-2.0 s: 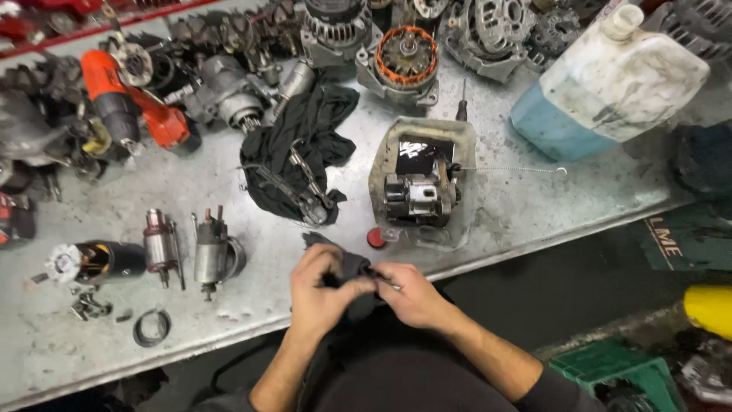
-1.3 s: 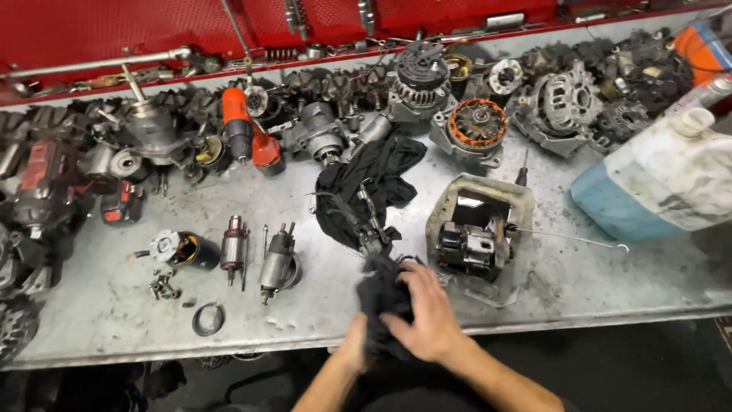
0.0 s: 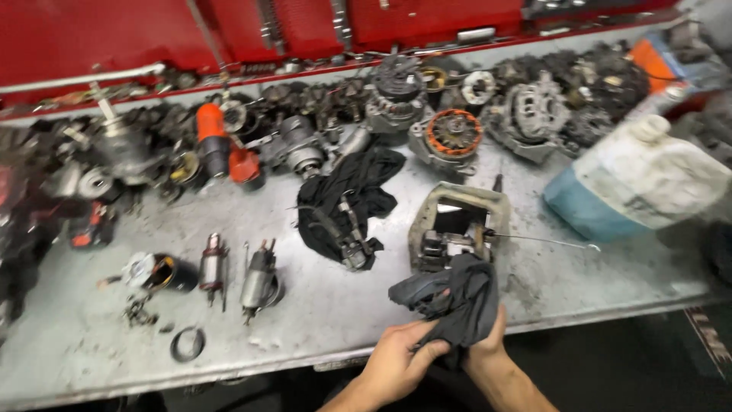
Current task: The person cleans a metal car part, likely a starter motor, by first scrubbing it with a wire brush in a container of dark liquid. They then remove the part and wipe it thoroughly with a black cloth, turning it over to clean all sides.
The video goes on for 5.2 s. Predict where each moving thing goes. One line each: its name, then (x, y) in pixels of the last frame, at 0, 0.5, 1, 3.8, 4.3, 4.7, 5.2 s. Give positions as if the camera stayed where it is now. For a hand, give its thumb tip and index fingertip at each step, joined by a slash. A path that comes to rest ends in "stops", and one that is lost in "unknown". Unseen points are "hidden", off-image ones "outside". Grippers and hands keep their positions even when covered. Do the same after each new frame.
dark grey wiping rag: (455, 301) (467, 322) (556, 334) outside outside (670, 411) outside
left hand: (447, 348)/(449, 327) (437, 348)/(418, 341) (525, 353)/(539, 318) unknown
right hand: (482, 290)/(460, 277) (485, 310)/(475, 302) (582, 336)/(595, 326) outside outside outside outside

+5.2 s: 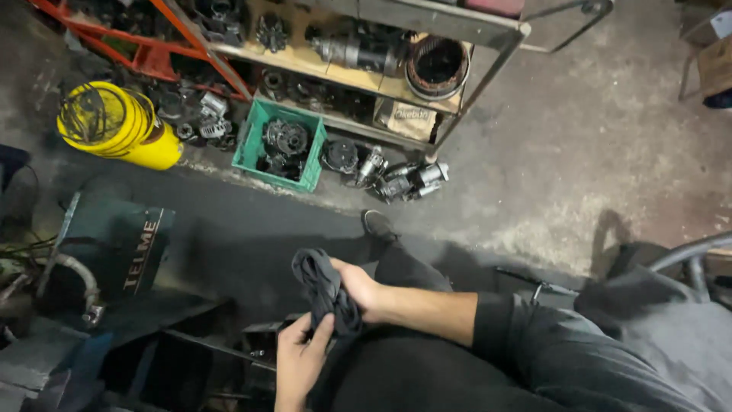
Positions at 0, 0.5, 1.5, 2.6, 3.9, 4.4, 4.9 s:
dark grey wiping rag: (326, 291) (329, 285) (328, 287) (319, 302) (329, 308) (334, 311) (329, 301)
left hand: (331, 316)/(334, 319) (336, 315)/(336, 322) (337, 314)/(337, 325) (314, 305)/(330, 301) (320, 318)/(333, 331) (326, 319)/(332, 331) (330, 313)/(331, 324)
right hand: (324, 258)/(310, 281) (328, 257)/(319, 277) (328, 258)/(313, 268) (326, 313)/(327, 289) (335, 319)/(340, 292) (341, 332)/(335, 293) (339, 321)/(321, 274)

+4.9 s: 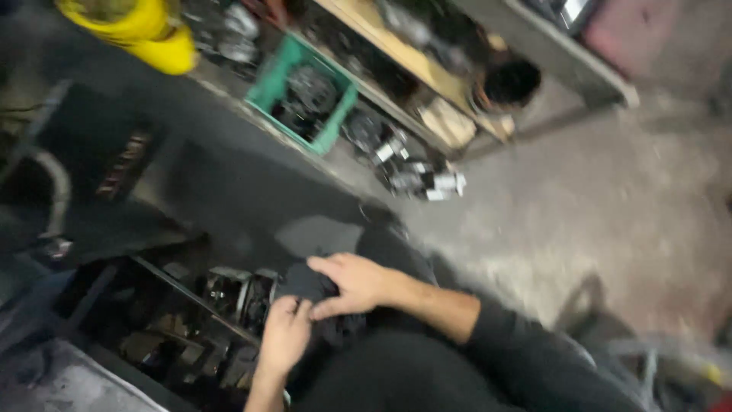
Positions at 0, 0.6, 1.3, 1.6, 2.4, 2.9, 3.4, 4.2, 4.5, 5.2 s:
dark grey wiping rag: (311, 292) (301, 277) outside outside outside stops
left hand: (306, 302)/(304, 313) (288, 316)/(281, 313) outside outside outside outside outside outside outside outside
right hand: (318, 317)/(310, 263) (282, 227)/(284, 233) (231, 325)/(249, 330) (188, 399)/(200, 400) outside outside outside outside outside outside

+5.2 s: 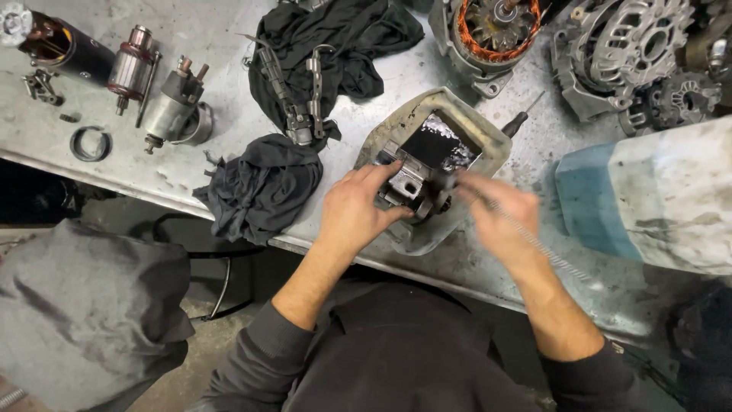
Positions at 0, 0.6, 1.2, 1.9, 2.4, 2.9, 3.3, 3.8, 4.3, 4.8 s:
brush with twisted wire handle: (509, 221) (529, 212) (508, 224) (519, 214) (502, 231) (446, 276) (491, 231) (464, 262) (514, 194) (486, 154)
metal starter motor housing: (412, 184) (411, 187) (412, 185) (413, 185) (412, 184) (415, 183) (415, 182) (413, 181) (418, 172) (416, 161)
left hand: (408, 215)/(397, 163) (410, 216)/(399, 165) (412, 215)/(400, 163) (413, 215)/(400, 163) (414, 214)/(402, 160) (416, 213)/(403, 160) (417, 211)/(401, 159) (416, 209)/(400, 158) (419, 195)/(407, 142) (436, 147)/(417, 111)
right hand: (467, 187)/(464, 173) (479, 180)/(480, 167) (474, 201)/(475, 191) (480, 196)/(483, 187) (472, 201)/(475, 192) (450, 245)/(442, 228) (474, 200)/(471, 194) (461, 232)/(450, 220) (491, 171)/(495, 163) (481, 153)/(481, 145)

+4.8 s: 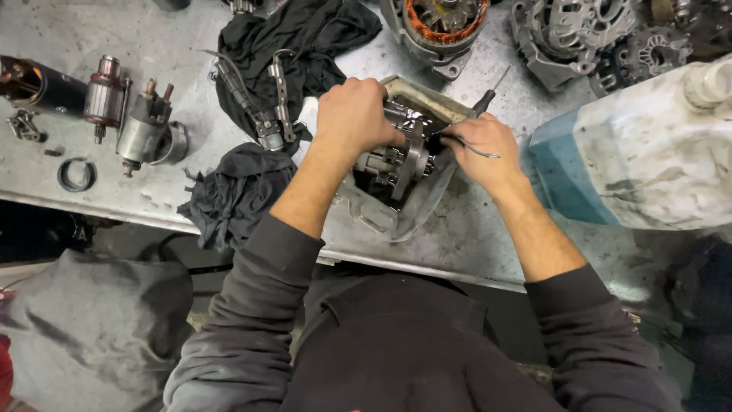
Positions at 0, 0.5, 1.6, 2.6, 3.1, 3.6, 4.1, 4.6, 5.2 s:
brush with twisted wire handle: (462, 142) (444, 243) (489, 140) (392, 227) (400, 227) (420, 213) (398, 230) (495, 223) (499, 214)
metal starter motor housing: (395, 157) (396, 155) (394, 148) (397, 156) (397, 155) (396, 151) (398, 152) (398, 162) (412, 160)
cut-open plastic wash container: (408, 158) (408, 158) (408, 158) (403, 159) (398, 161) (392, 160) (393, 161) (396, 161) (420, 165)
left hand: (400, 141)/(378, 107) (415, 126)/(388, 85) (415, 112)/(380, 90) (418, 123)/(386, 92) (422, 121)/(392, 87) (418, 120)/(389, 85) (419, 117)/(389, 86) (416, 127)/(388, 100) (412, 171)/(398, 132)
right hand: (449, 141)/(448, 134) (436, 212)/(424, 197) (451, 124)/(453, 114) (381, 202)/(372, 188) (385, 204)/(385, 196) (395, 193)/(401, 186) (380, 194)/(381, 185) (461, 180)/(471, 173) (470, 180)/(477, 173)

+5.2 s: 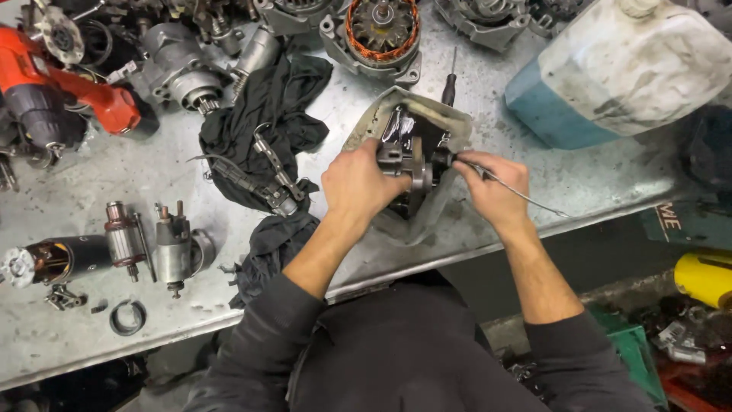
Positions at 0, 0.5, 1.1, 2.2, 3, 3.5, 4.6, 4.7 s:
brush with twisted wire handle: (498, 181) (473, 198) (506, 196) (557, 175) (482, 159) (455, 164) (445, 163) (441, 150)
metal starter motor housing: (401, 172) (403, 189) (403, 188) (398, 172) (381, 180) (399, 204) (397, 199) (395, 200)
left hand: (406, 181)/(379, 155) (401, 215)/(380, 183) (414, 203)/(365, 185) (341, 190)/(339, 186) (334, 209)/(339, 202) (352, 216)/(351, 210) stops
right hand: (458, 165)/(461, 156) (450, 180)/(453, 172) (462, 177)/(467, 167) (500, 155)/(506, 148) (448, 163)/(454, 153) (437, 167)/(439, 159) (431, 165)/(429, 158) (428, 158)/(427, 150)

